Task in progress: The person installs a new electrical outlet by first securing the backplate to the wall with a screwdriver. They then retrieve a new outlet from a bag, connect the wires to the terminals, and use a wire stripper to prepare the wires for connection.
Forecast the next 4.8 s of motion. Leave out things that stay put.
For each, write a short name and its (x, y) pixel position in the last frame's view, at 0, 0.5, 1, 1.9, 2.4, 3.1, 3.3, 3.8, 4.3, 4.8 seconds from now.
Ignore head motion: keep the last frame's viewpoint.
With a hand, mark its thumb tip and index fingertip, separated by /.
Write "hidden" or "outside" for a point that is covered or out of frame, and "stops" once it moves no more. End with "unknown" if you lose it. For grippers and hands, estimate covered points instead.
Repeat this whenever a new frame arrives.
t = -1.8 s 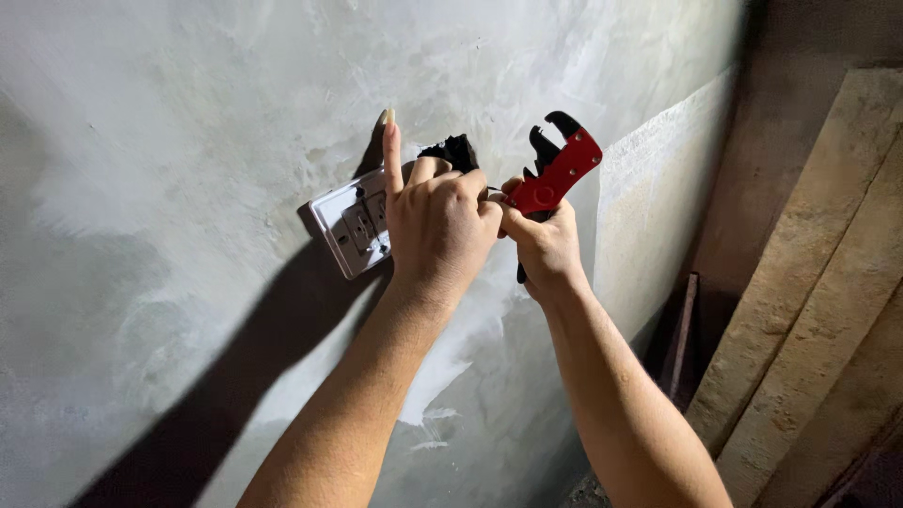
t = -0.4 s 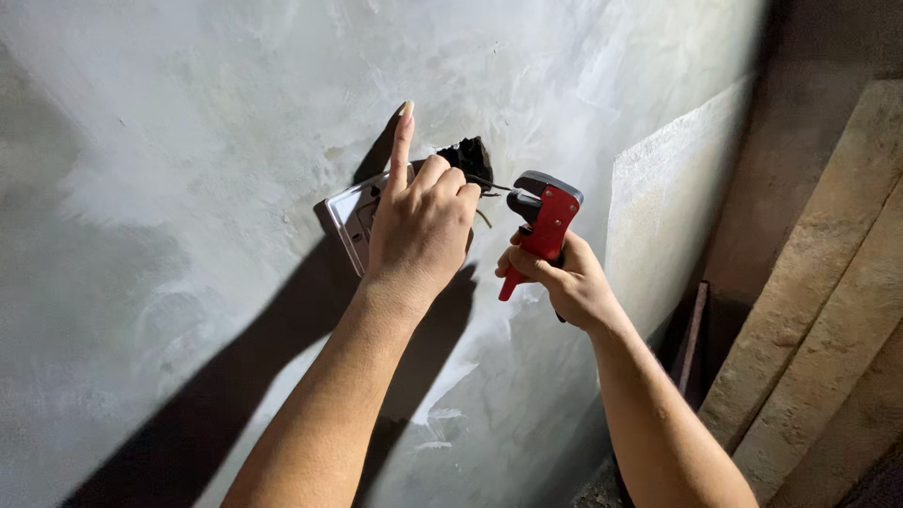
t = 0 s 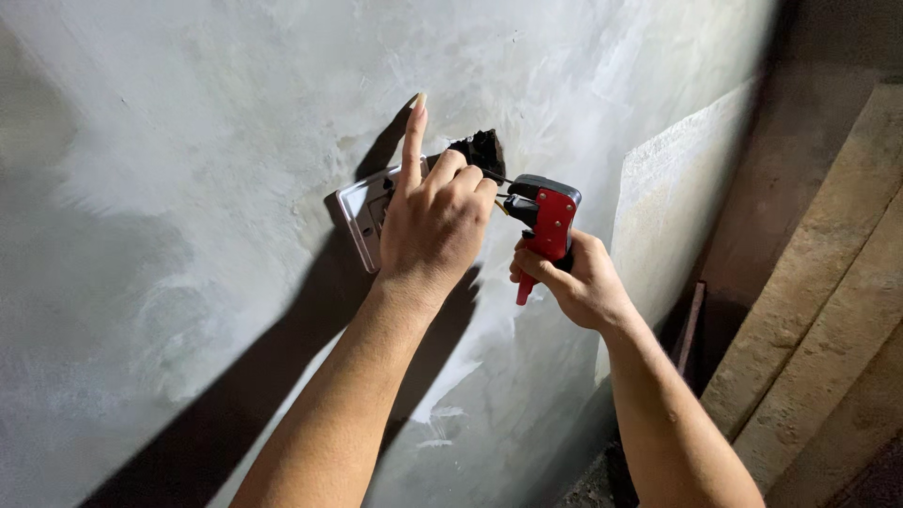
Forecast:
red and black wire stripper: (546, 234) (544, 237) (552, 236) (544, 236) (564, 233) (572, 179) (596, 219) (532, 262) stops
left hand: (472, 178)/(470, 207) (475, 179)/(470, 211) (472, 181)/(469, 213) (472, 180)/(467, 214) (467, 179)/(466, 215) (470, 188)/(464, 213) (486, 189)/(474, 209) (474, 187)/(475, 211) (477, 185)/(475, 216) (487, 186)/(475, 217)
right hand: (521, 252)/(522, 253) (515, 248)/(520, 267) (517, 246)/(523, 265) (513, 245)/(519, 266) (525, 247)/(526, 241) (510, 198)/(545, 178) (547, 226)/(562, 209) (510, 280)/(498, 274) (505, 274)/(495, 280) (504, 273)/(492, 280)

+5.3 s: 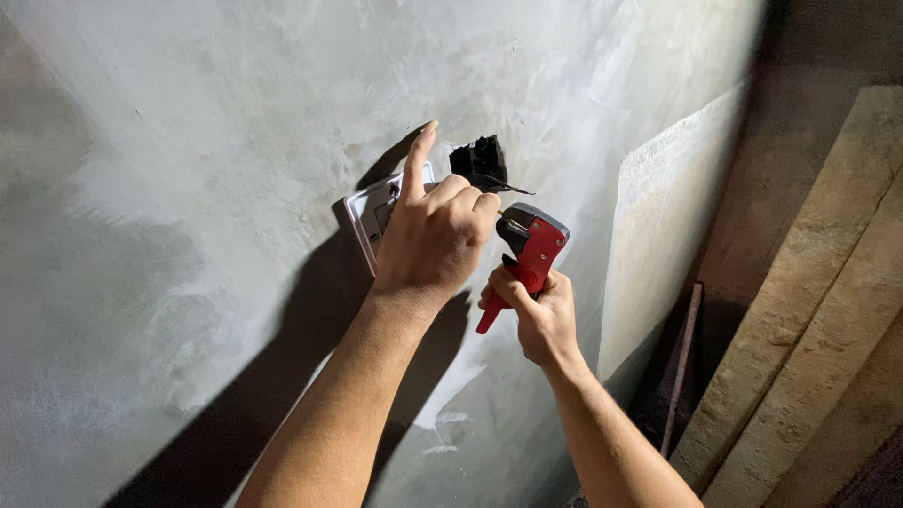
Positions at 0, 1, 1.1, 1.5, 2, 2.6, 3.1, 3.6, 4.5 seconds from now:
red and black wire stripper: (533, 261) (532, 262) (531, 262) (561, 266) (575, 231) (582, 177) (583, 169) (573, 167) (604, 161)
left hand: (482, 188)/(473, 221) (480, 189)/(475, 220) (479, 188)/(474, 221) (473, 190)/(469, 226) (492, 197)/(467, 237) (496, 173)/(490, 193) (498, 171)/(488, 185) (503, 187)/(491, 188) (498, 175)/(486, 184)
right hand: (501, 277)/(494, 284) (498, 271)/(492, 280) (500, 272)/(493, 279) (526, 277)/(513, 272) (504, 230)/(524, 221) (521, 195)/(530, 196) (511, 198)/(524, 186) (513, 198)/(523, 194) (543, 188)/(543, 182)

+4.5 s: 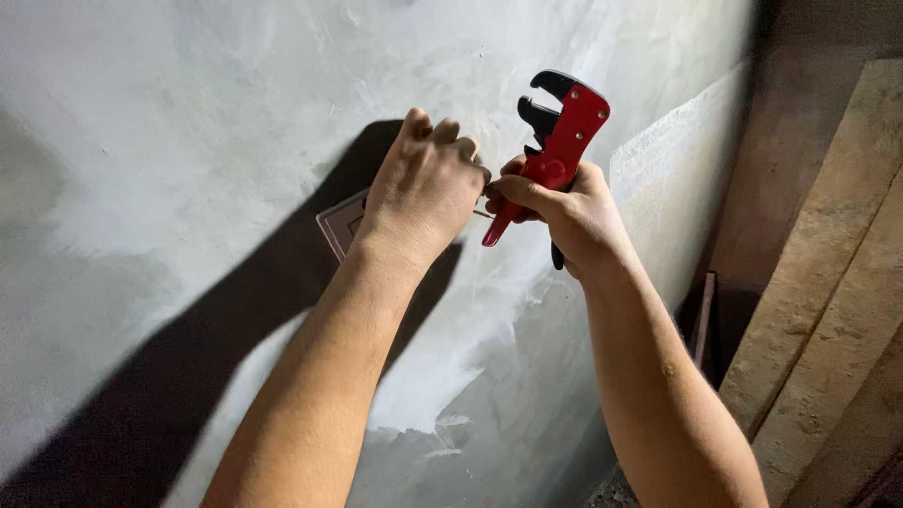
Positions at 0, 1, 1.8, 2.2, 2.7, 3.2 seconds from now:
red and black wire stripper: (559, 152) (493, 169) (500, 157) (480, 162) (506, 152) (516, 152)
left hand: (464, 176)/(455, 185) (450, 180)/(453, 191) (440, 185)/(431, 205) (451, 200)/(460, 209) (451, 147)/(427, 170) (448, 151)/(432, 166)
right hand: (504, 183)/(505, 178) (475, 187)/(489, 174) (477, 189)/(495, 173) (471, 180)/(490, 175) (480, 185)/(498, 172) (484, 184)/(498, 178)

